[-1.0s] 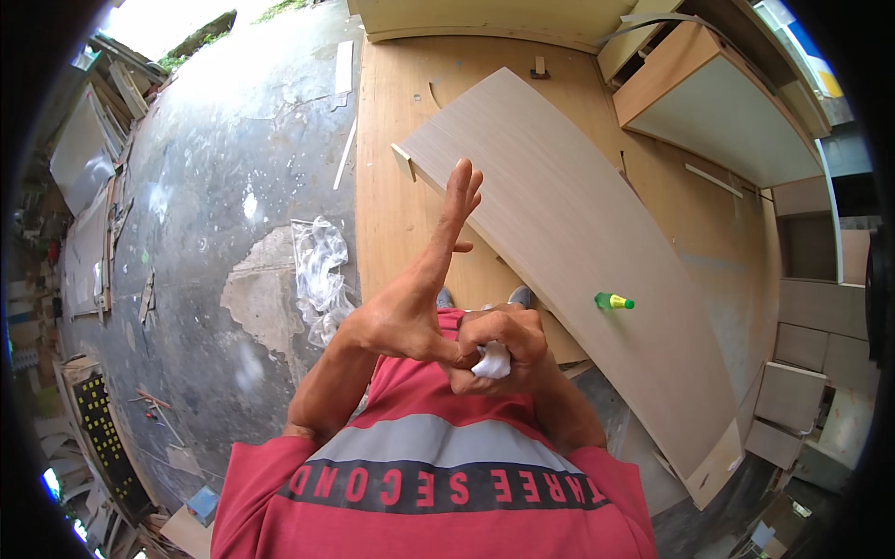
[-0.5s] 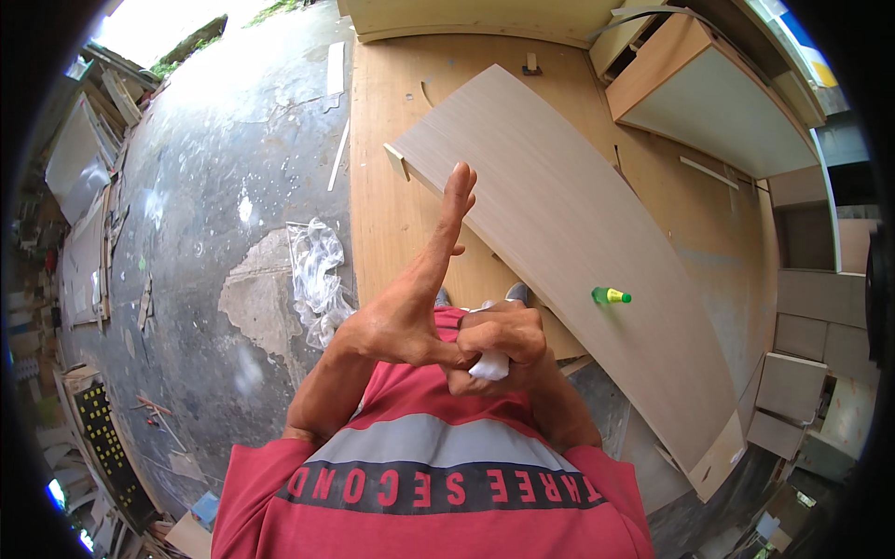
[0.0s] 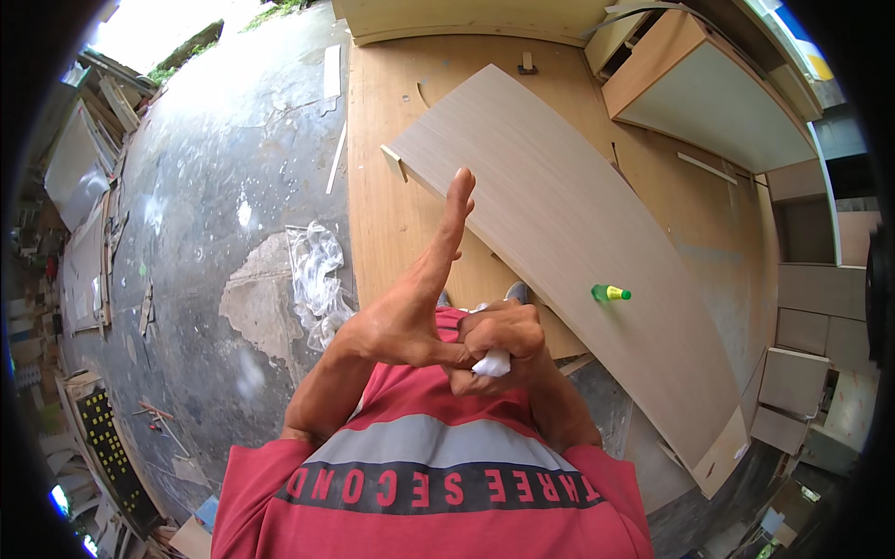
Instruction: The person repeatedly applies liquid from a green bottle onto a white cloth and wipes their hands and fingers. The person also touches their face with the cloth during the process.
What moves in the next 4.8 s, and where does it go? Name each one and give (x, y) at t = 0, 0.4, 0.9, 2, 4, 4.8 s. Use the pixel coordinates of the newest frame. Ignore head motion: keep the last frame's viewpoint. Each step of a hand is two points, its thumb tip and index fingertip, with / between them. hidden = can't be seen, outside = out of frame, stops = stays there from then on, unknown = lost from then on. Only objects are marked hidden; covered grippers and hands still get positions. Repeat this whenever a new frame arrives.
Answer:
small white cloth: (492, 365) (494, 362) (494, 363) (493, 353) (465, 302) (466, 315)
left hand: (485, 361)/(455, 174) (484, 362)/(460, 178) (483, 362)/(460, 179) (484, 357)/(451, 175) (467, 273)/(459, 181) (478, 307)/(376, 153)
right hand: (452, 362)/(471, 353) (451, 363)/(472, 354) (452, 361)/(475, 354) (453, 353)/(478, 345) (462, 309)/(476, 292) (472, 319)/(464, 275)

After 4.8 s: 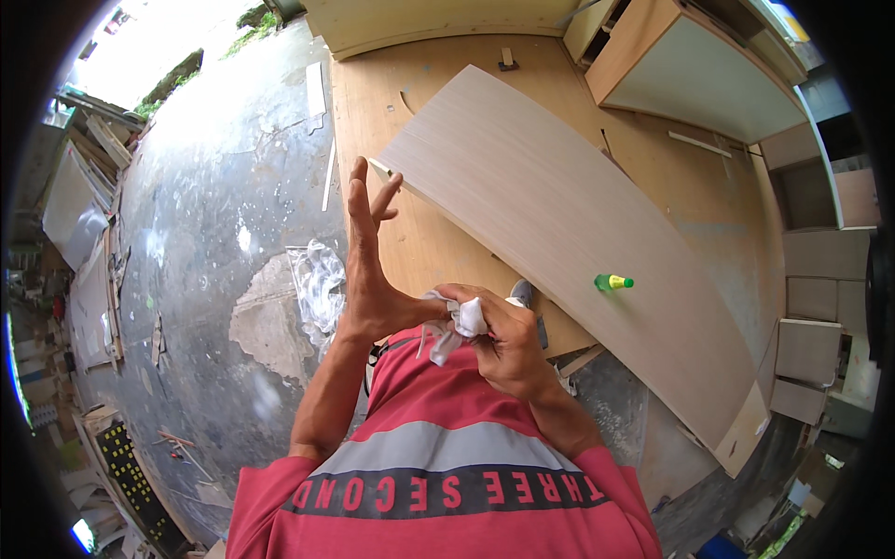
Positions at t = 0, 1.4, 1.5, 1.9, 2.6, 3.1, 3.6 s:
small white cloth: (457, 324) (469, 348) (465, 346) (475, 351) (481, 364) (483, 365) (482, 374)
left hand: (468, 315)/(345, 177) (438, 276)/(417, 184) (442, 268)/(418, 184) (409, 351)/(445, 192) (434, 357)/(467, 209) (421, 358)/(453, 197) (437, 353)/(444, 190)
right hand: (464, 327)/(450, 286) (427, 332)/(421, 312) (421, 334)/(419, 319) (434, 351)/(435, 329) (435, 356)/(441, 342) (447, 347)/(450, 342) (445, 352)/(446, 346)

